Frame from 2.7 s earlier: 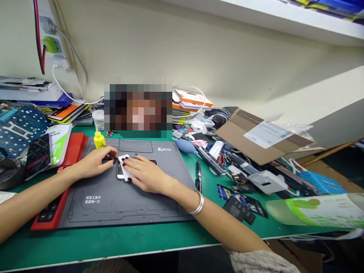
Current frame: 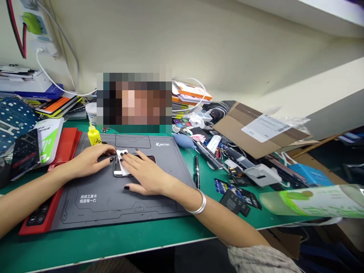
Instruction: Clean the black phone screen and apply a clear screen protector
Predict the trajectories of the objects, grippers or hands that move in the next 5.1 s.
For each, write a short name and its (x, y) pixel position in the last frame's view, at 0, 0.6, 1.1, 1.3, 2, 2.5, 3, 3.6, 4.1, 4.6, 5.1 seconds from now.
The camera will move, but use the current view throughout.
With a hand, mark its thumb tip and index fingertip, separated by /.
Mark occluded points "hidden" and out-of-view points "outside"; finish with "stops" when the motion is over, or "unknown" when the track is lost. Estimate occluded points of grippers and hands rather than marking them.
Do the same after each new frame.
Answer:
white cleaning wipe: (124, 162) (120, 166) (122, 168) (120, 166) (122, 164) (122, 165) (131, 165) (130, 170) (127, 166) (128, 162) (143, 161)
left hand: (111, 159)/(116, 151) (112, 158)/(116, 151) (112, 158)/(115, 151) (112, 158)/(116, 151) (111, 158)/(115, 151) (112, 158)/(116, 151) (113, 171)/(118, 153) stops
right hand: (123, 187)/(120, 164) (122, 191)/(116, 166) (123, 196)/(117, 169) (121, 193)/(117, 168) (122, 187)/(119, 165) (124, 186)/(119, 168) (125, 176)/(128, 170) (124, 186)/(126, 175) (123, 186)/(123, 174) (123, 185)/(124, 168) (123, 184)/(137, 163)

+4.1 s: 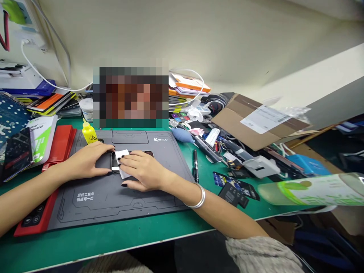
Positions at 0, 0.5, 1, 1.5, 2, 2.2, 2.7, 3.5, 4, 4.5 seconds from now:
white cleaning wipe: (124, 164) (124, 160) (140, 158) (146, 156) (150, 157) (146, 153) (146, 153) (149, 166) (152, 163) (138, 161)
right hand: (120, 185)/(121, 171) (120, 183)/(121, 166) (120, 182)/(135, 160) (125, 175)/(141, 155) (126, 178)/(143, 156) (126, 176)/(142, 152) (125, 177)/(141, 152) (127, 195)/(142, 167) (129, 189)/(145, 165) (122, 196)/(131, 166)

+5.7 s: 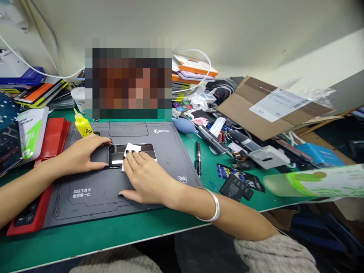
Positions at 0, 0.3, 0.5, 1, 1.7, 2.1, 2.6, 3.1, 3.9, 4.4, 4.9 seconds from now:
white cleaning wipe: (131, 155) (115, 158) (113, 161) (121, 151) (118, 157) (120, 157) (123, 151) (129, 152) (119, 158) (124, 158) (128, 154)
right hand: (118, 192)/(124, 159) (117, 193)/(110, 165) (115, 194)/(109, 165) (116, 183)/(116, 157) (113, 187)/(114, 162) (113, 183)/(115, 162) (114, 179)/(118, 156) (113, 187)/(122, 157) (114, 187)/(116, 162) (114, 186)/(119, 164) (115, 183)/(122, 161)

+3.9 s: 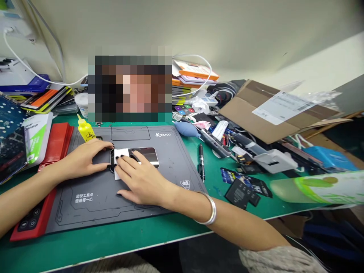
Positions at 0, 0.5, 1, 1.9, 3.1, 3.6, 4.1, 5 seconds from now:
white cleaning wipe: (122, 162) (127, 163) (130, 158) (124, 159) (122, 160) stops

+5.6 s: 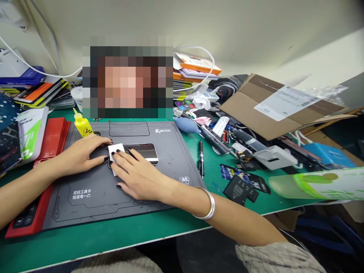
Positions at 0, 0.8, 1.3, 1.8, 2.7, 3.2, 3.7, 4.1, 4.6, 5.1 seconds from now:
white cleaning wipe: (117, 159) (116, 159) (122, 155) (122, 158) (127, 155) (127, 151) (117, 156) (142, 153) (113, 158) (114, 154)
right hand: (117, 184)/(112, 165) (116, 184)/(112, 166) (117, 183)/(116, 161) (117, 183)/(116, 162) (117, 181)/(120, 157) (116, 181)/(121, 153) (117, 182)/(111, 161) (118, 180)/(131, 154) (117, 181)/(108, 164) (113, 183)/(109, 159)

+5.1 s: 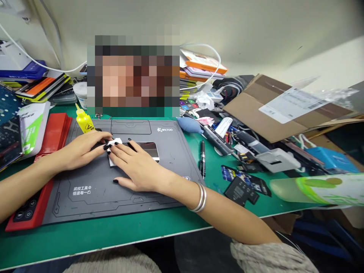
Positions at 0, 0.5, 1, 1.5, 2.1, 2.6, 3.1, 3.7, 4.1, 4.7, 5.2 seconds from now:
white cleaning wipe: (115, 151) (118, 150) (121, 153) (114, 154) (149, 150) (140, 147) (126, 151) (137, 152) (135, 157) (147, 156) (148, 156)
right hand: (114, 180)/(110, 156) (112, 180)/(113, 153) (113, 181)/(114, 155) (114, 178)/(109, 157) (122, 177)/(143, 149) (123, 175)/(134, 147) (120, 176)/(121, 154) (136, 159)/(137, 160) (138, 163)/(138, 164) (151, 161)/(147, 157) (152, 162)/(148, 156)

